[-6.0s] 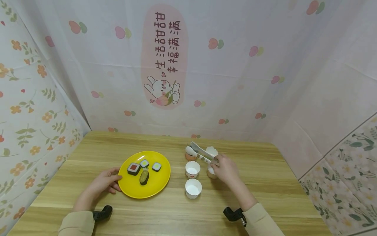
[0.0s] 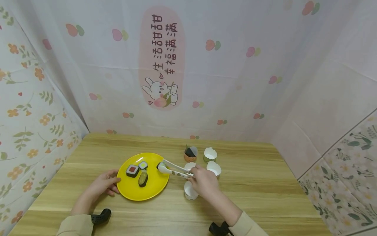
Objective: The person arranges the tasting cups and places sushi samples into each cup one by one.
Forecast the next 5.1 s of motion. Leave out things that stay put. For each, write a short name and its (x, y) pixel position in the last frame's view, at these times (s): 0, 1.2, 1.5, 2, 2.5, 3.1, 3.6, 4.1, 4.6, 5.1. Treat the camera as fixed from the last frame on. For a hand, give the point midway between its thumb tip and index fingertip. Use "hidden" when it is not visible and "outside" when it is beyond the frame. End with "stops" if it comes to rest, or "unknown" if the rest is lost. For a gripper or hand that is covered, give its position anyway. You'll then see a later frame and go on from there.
white tongs: (176, 170) (193, 164) (198, 163) (207, 163) (216, 161) (223, 161) stops
small sushi roll with pale center: (161, 167) (177, 158) (183, 156) (193, 154) (202, 152) (209, 151) (210, 152) (210, 152) (209, 153) (210, 155)
right hand: (191, 179) (208, 175) (211, 175) (221, 174) (229, 174) (236, 172) stops

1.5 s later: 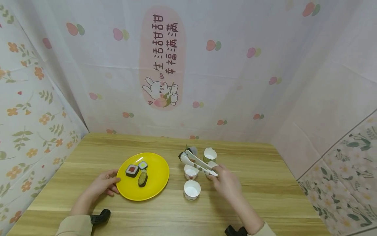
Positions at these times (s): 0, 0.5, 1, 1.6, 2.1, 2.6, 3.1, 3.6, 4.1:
white tongs: (198, 163) (207, 163) (216, 162) (222, 161) (223, 162) (224, 162) (224, 163) (223, 161) (219, 162)
small sushi roll with pale center: (183, 156) (193, 154) (202, 152) (209, 151) (210, 152) (210, 152) (210, 154) stops
right hand: (211, 175) (221, 174) (229, 174) (236, 173) (236, 173) (236, 173) (236, 174) (235, 172) (231, 172)

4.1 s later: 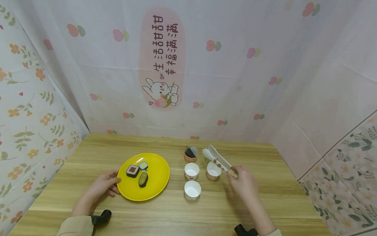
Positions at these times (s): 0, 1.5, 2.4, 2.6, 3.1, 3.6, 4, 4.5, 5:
white tongs: (220, 162) (185, 175) (168, 186) (166, 187) (160, 187) (158, 187) stops
right hand: (231, 172) (199, 184) (183, 195) (180, 195) (176, 197) (173, 198) stops

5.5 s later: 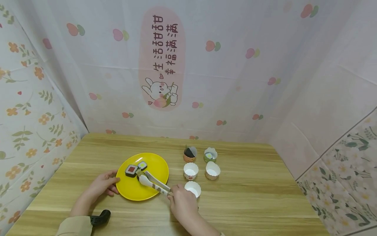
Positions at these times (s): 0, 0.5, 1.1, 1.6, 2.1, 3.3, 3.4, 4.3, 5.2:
white tongs: (157, 184) (158, 184) (163, 183) (171, 182) (178, 181) (198, 176) (200, 176) (208, 175) (207, 177)
oval sushi with yellow-green topping: (141, 176) (142, 176) (147, 173) (153, 172) (161, 169) (181, 164) (182, 164) (191, 164) (190, 167)
right hand: (171, 197) (173, 197) (179, 195) (186, 196) (193, 194) (213, 190) (215, 190) (223, 189) (223, 189)

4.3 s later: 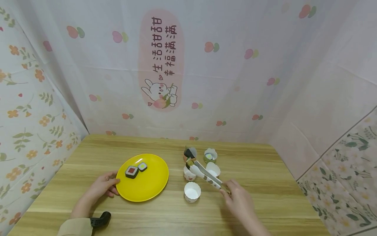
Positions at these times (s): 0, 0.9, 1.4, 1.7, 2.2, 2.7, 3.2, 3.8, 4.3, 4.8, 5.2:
white tongs: (207, 176) (207, 177) (206, 177) (205, 177) (203, 177) (196, 175) (188, 172) (179, 170) (171, 170) (163, 170) (159, 171)
right hand: (223, 190) (223, 190) (222, 190) (221, 188) (218, 186) (211, 183) (204, 180) (193, 177) (183, 177) (176, 175) (172, 176)

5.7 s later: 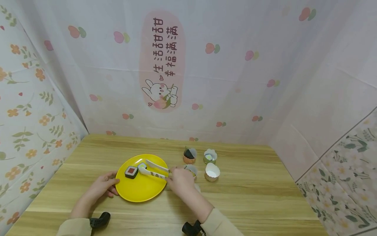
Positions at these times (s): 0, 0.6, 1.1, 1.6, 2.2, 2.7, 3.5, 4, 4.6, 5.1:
white tongs: (157, 170) (155, 169) (155, 169) (155, 169) (157, 169) (161, 169) (164, 170) (166, 171) (171, 173) (178, 174)
small sushi roll with green center: (142, 167) (142, 165) (143, 165) (143, 165) (144, 166) (147, 165) (150, 165) (152, 165) (156, 167) (161, 167)
right hand: (169, 176) (167, 176) (167, 178) (168, 179) (170, 178) (174, 178) (179, 180) (182, 182) (186, 185) (193, 185)

